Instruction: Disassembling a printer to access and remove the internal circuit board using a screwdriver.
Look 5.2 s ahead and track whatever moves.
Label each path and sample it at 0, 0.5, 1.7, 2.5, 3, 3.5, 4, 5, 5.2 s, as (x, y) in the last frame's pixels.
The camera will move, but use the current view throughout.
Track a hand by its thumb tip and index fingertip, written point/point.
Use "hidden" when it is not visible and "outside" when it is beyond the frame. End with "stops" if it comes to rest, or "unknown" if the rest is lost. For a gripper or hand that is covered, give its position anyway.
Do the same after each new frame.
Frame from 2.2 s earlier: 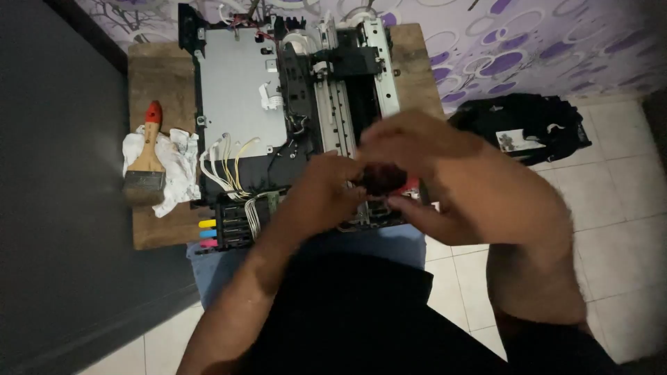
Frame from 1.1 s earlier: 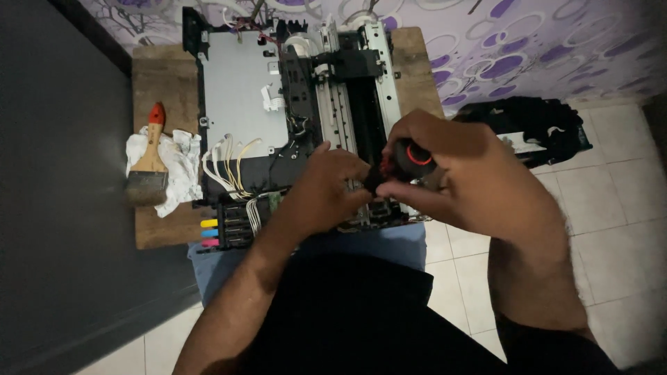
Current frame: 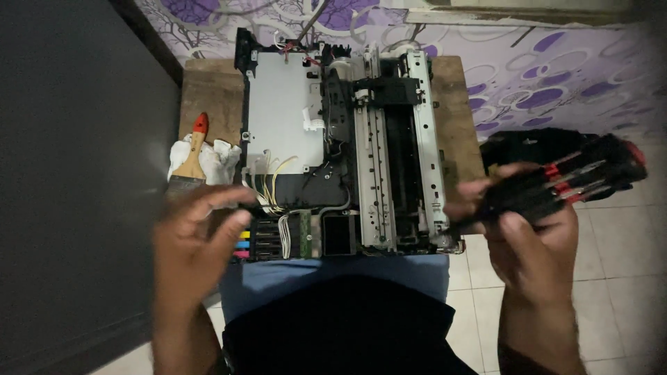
black and red multi-bit screwdriver: (558, 185) (382, 252) (222, 117) stops
opened printer chassis: (339, 151) (339, 151) (339, 151) (413, 178) (436, 166) (399, 157) (372, 143) (358, 135) (353, 132)
left hand: (246, 218)/(245, 193) (329, 293)/(339, 260) (214, 171)/(218, 203) (362, 318)/(349, 252) (283, 96)/(267, 84) (254, 163)/(268, 150) (250, 185)/(251, 165) (256, 207)/(247, 175) (254, 203)/(243, 171)
right hand: (508, 218)/(504, 171) (389, 311)/(351, 243) (440, 283)/(477, 231) (564, 236)/(558, 195) (588, 225)/(572, 192) (569, 163)/(541, 142) (528, 105)/(492, 92) (508, 76)/(471, 67) (504, 68)/(465, 60)

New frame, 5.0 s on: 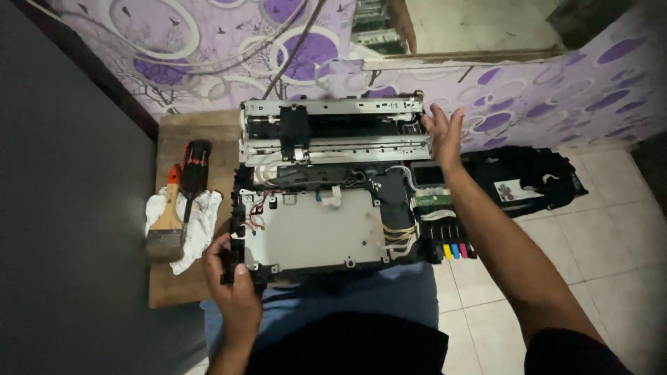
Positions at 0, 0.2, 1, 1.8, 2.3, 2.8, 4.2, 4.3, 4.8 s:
black plastic paper tray: hidden hidden hidden (334, 275) (344, 277) (353, 305) (364, 349) stops
left hand: (243, 270)/(231, 238) (241, 267)/(227, 235) (246, 285)/(230, 238) (243, 284)/(233, 241) (266, 288)/(237, 230) (286, 278)/(238, 231) (293, 285)/(233, 237) stops
right hand: (465, 114)/(431, 105) (462, 108)/(426, 99) (481, 270)/(476, 258) (379, 268)/(368, 264) (387, 280)/(381, 288) (402, 333)/(390, 349) (405, 277)/(399, 267) (400, 276)/(395, 269) (401, 284)/(397, 281)

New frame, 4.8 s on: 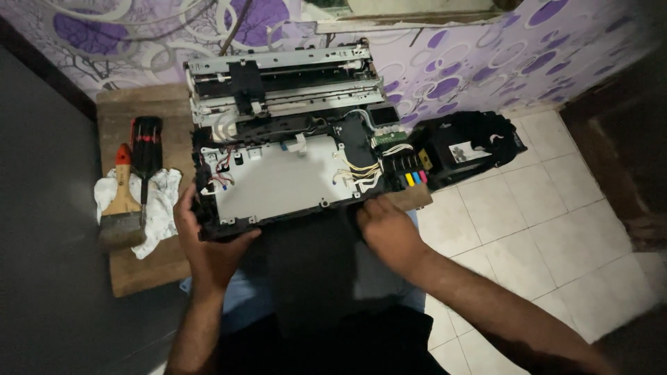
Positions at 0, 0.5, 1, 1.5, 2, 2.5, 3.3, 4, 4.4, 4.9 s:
black plastic paper tray: (336, 267) (336, 267) (336, 267) (336, 267) (336, 267) (336, 267) (336, 267) (335, 266) (332, 257) (323, 235)
small silver screw: hidden (360, 215) (354, 184) (349, 155) (343, 127) hidden hidden hidden hidden hidden
right hand: (366, 218)/(362, 216) (384, 214)/(374, 214) (357, 224)/(363, 210) (361, 225)/(362, 223) (346, 135)/(347, 132) (348, 123)/(339, 120) (343, 124)/(338, 125) (404, 334)/(407, 264) (393, 290)/(399, 247) (380, 246)/(413, 206)

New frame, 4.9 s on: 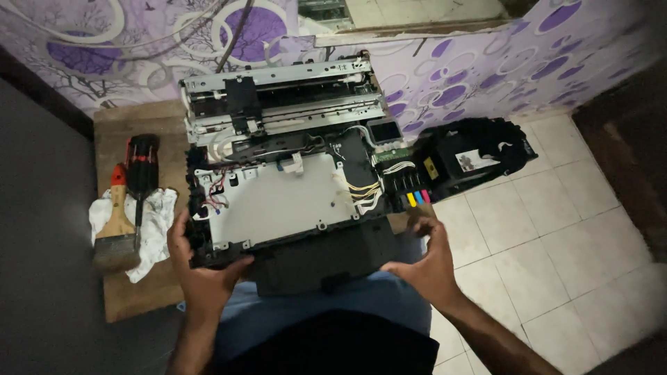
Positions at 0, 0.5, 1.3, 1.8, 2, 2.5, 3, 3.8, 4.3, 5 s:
opened printer chassis: (295, 160) (299, 161) (304, 175) (324, 185) (319, 183) (324, 183) (328, 175) (331, 177) (333, 174) (341, 176)
black plastic paper tray: (323, 258) (314, 236) hidden hidden hidden hidden hidden hidden hidden hidden
left hand: (254, 257)/(187, 213) (259, 266)/(184, 216) (244, 261)/(186, 210) (234, 252)/(208, 185) (231, 251)/(181, 182) (235, 238)/(202, 210) (233, 219)/(196, 198) (232, 211)/(200, 190) (230, 193)/(213, 178) (249, 133)/(240, 131)
right hand: (383, 267)/(415, 226) (368, 225)/(421, 176) (391, 272)/(413, 223) (402, 331)/(424, 265) (452, 253)/(440, 228) (468, 134)/(429, 120) (459, 127)/(436, 115) (483, 136)/(444, 129) (494, 142)/(449, 139) (498, 176)/(461, 190)

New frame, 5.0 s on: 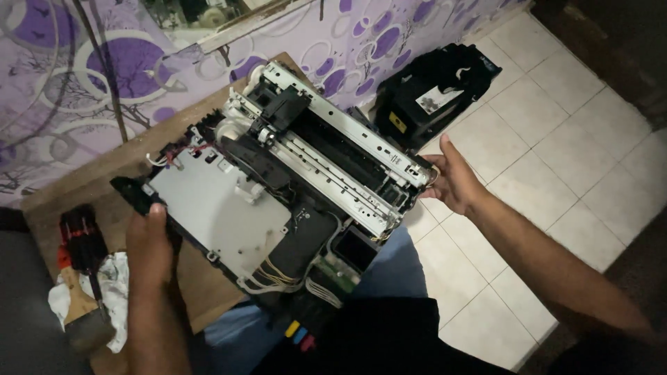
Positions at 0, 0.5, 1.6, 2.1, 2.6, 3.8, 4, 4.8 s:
opened printer chassis: (279, 203) (269, 198) (229, 218) (224, 220) stops
left hand: (157, 205)/(155, 198) (140, 196)/(149, 207) (77, 201)/(95, 207) (52, 272)/(15, 248) outside/(84, 360) (149, 369)/(146, 358) (139, 363)/(138, 355) (199, 276)/(196, 268)
right hand: (449, 135)/(419, 157) (432, 155)/(404, 180) (392, 200)/(380, 221) (357, 156)/(345, 164) (359, 160)/(344, 163) (330, 163)/(332, 142) (326, 161)/(335, 139) (325, 164)/(334, 141)

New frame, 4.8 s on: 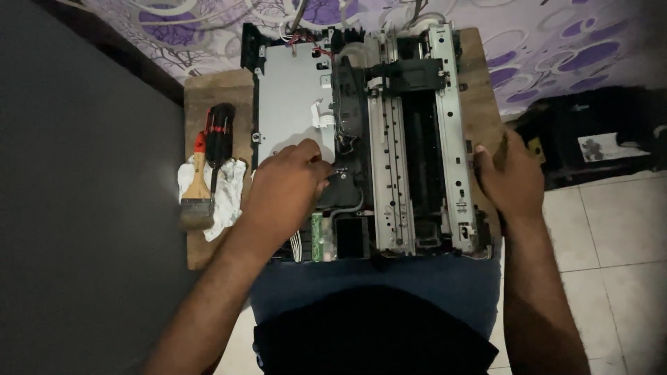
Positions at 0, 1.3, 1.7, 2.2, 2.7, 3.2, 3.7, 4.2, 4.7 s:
black and red multi-bit screwdriver: (219, 136) (219, 136) (219, 136) (219, 136) (211, 139) (219, 137) (220, 147) (211, 157) (188, 158)
left hand: (324, 182)/(325, 173) (278, 188)/(271, 174) (260, 193)/(257, 179) (195, 191)/(200, 183) (198, 177)/(190, 177) (242, 183)/(211, 182) (224, 180)/(228, 176) (205, 190)/(208, 191) (183, 218)/(180, 211)

